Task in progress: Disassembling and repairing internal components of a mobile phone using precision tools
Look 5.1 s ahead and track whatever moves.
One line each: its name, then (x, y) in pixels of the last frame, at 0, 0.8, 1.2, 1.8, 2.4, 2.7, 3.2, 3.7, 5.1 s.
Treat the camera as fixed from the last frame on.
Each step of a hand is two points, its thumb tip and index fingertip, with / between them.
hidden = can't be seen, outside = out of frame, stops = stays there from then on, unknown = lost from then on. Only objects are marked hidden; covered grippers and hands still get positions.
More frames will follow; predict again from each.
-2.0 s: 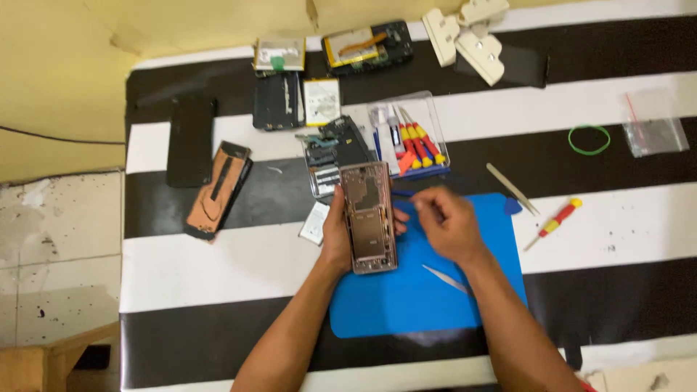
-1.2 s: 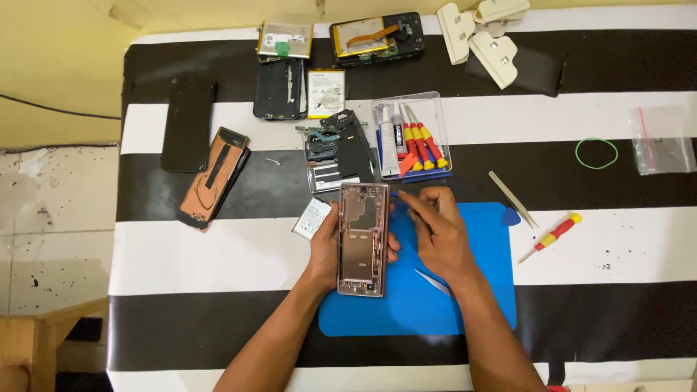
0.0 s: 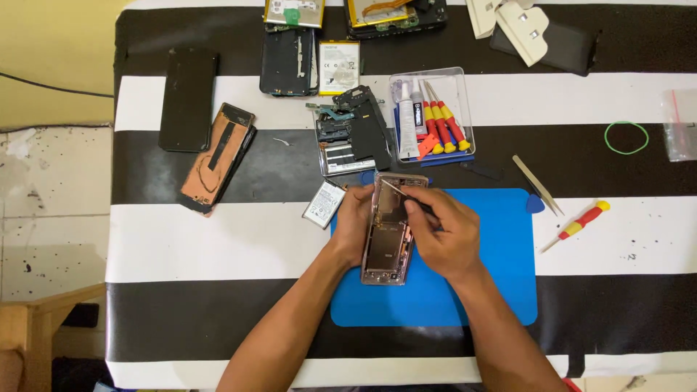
thin black-handled metal tool: (414, 200) (426, 196) (419, 195) (427, 198) (426, 203) (426, 206) (429, 207) (425, 223) (383, 230)
left hand: (372, 188)/(396, 191) (380, 169)/(422, 170) (384, 171)/(425, 172) (385, 178)/(428, 174) (394, 189)/(420, 172) (395, 195)/(415, 169) (395, 194)/(414, 169) (391, 190)/(413, 169) (374, 174)/(412, 160)
right hand: (411, 200)/(403, 189) (426, 193)/(417, 187) (418, 192)/(409, 185) (430, 193)/(419, 188) (426, 198)/(417, 192) (433, 202)/(422, 198) (435, 204)/(423, 200) (429, 218)/(414, 220) (394, 230)/(382, 234)

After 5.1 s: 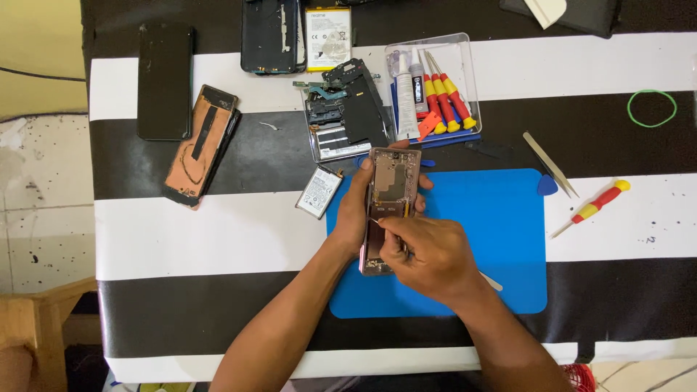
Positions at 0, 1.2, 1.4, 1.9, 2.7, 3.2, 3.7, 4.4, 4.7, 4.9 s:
thin black-handled metal tool: (379, 222) (374, 252) (373, 257) (374, 246) hidden hidden hidden hidden hidden hidden
right hand: (391, 222)/(378, 226) (382, 260)/(374, 267) (384, 256)/(371, 256) (384, 250)/(367, 247) (381, 259)/(369, 260) (381, 262)/(369, 263) (379, 264)/(371, 264) (379, 265)/(373, 268) (384, 268)/(379, 270) (383, 274)/(377, 274)

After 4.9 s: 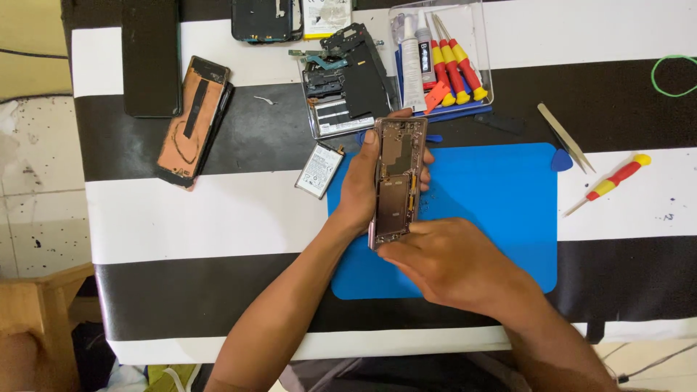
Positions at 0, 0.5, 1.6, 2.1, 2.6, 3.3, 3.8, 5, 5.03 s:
pink phone chassis: (397, 183) (397, 183) (397, 186) (398, 186) (380, 186) (378, 184) (306, 156) (290, 141) (291, 141)
thin black-handled metal tool: hidden hidden (424, 244) (426, 235) (462, 189) (489, 216) stops
left hand: (371, 132)/(412, 114) (370, 134)/(412, 115) (368, 135)/(408, 114) (368, 135)/(408, 115) (347, 128)/(402, 108) (344, 132)/(401, 106) (253, 111)/(301, 71) (229, 102)/(274, 56) (226, 102)/(270, 55)
right hand: (388, 256)/(381, 256) (402, 253)/(389, 257) (433, 238)/(418, 240) (436, 233)/(415, 232) (453, 185)/(448, 184) (511, 170)/(505, 181) (501, 154)/(500, 182) (491, 150)/(495, 182) (489, 150)/(494, 182)

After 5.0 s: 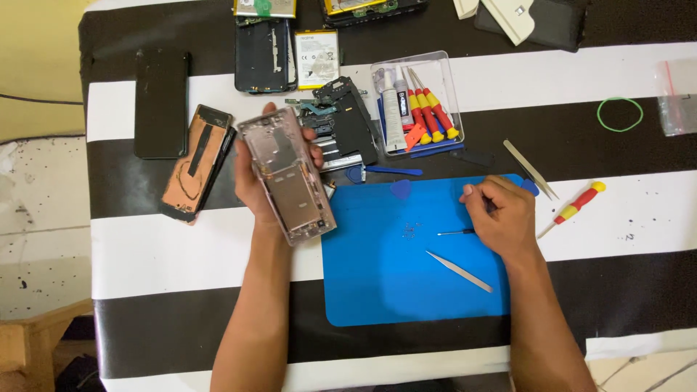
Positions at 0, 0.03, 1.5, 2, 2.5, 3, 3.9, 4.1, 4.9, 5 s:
pink phone chassis: (286, 176) (287, 176) (263, 168) (249, 165) (247, 163) (304, 181) (330, 199) (320, 195) (325, 198) (326, 197)
small white phone battery: (328, 193) (328, 193) (328, 193) (328, 193) (298, 212) (371, 286) stops
left hand: (233, 144)/(273, 104) (230, 145)/(270, 104) (203, 145)/(230, 104) (188, 145)/(209, 105) (185, 146)/(206, 105) (260, 144)/(298, 117) (290, 152)/(340, 128) (276, 148)/(325, 125) (281, 157)/(323, 127) (282, 158)/(327, 127)
right hand: (466, 180)/(472, 209) (464, 181)/(471, 209) (455, 187)/(461, 202) (411, 205)/(412, 208) (305, 225)/(321, 165) (385, 279)/(375, 253) (399, 184)/(393, 181) (418, 174)/(412, 171) (400, 185)/(394, 184) (403, 183)/(395, 181)

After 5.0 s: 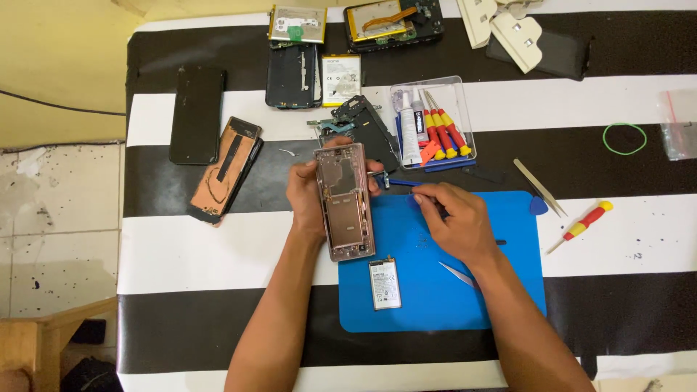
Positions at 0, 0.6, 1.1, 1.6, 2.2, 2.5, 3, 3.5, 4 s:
pink phone chassis: (345, 203) (301, 183) (303, 183) (310, 185) (310, 182) (310, 181) (316, 183) (322, 185) (328, 188)
blue plastic pry stick: (408, 183) hidden hidden hidden hidden hidden (420, 203) (422, 204) hidden
clear tray of phone parts: (363, 144) (363, 144) (355, 153) (360, 165) (363, 169) (365, 177) (374, 177) stops
black phone inner cover plate: (368, 128) (368, 128) (368, 128) (368, 128) (368, 128) (368, 128) (368, 128) (368, 128) (367, 158)
left hand: (308, 164)/(349, 138) (252, 153)/(283, 122) (256, 150)/(288, 119) (265, 150)/(298, 124) (266, 149)/(297, 121) (265, 147)/(297, 120) (273, 148)/(304, 122) (279, 150)/(312, 123) (285, 150)/(319, 125)
right hand: (418, 191)/(412, 190) (376, 186)/(374, 182) (369, 177)/(375, 178) (368, 198)/(378, 197) (366, 198)/(382, 200) (368, 212)/(378, 213) (427, 224)/(425, 202) (425, 214)/(423, 197) (377, 201)/(399, 155)

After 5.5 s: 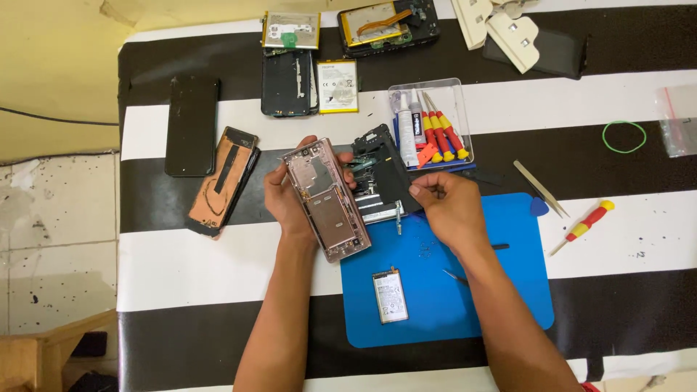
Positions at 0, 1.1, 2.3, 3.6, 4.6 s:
pink phone chassis: (326, 199) (324, 197) (330, 201) (328, 201) (305, 195)
black phone inner cover plate: (389, 168) (438, 150) (430, 160) (420, 159) (416, 169)
left hand: (281, 166)/(315, 138) (276, 166)/(308, 136) (286, 168)/(319, 139) (284, 167)/(317, 137) (255, 164)/(288, 134)
right hand: (413, 188)/(413, 185) (463, 172)/(460, 170) (482, 162)/(479, 166) (453, 174)/(463, 162) (448, 175)/(450, 174)

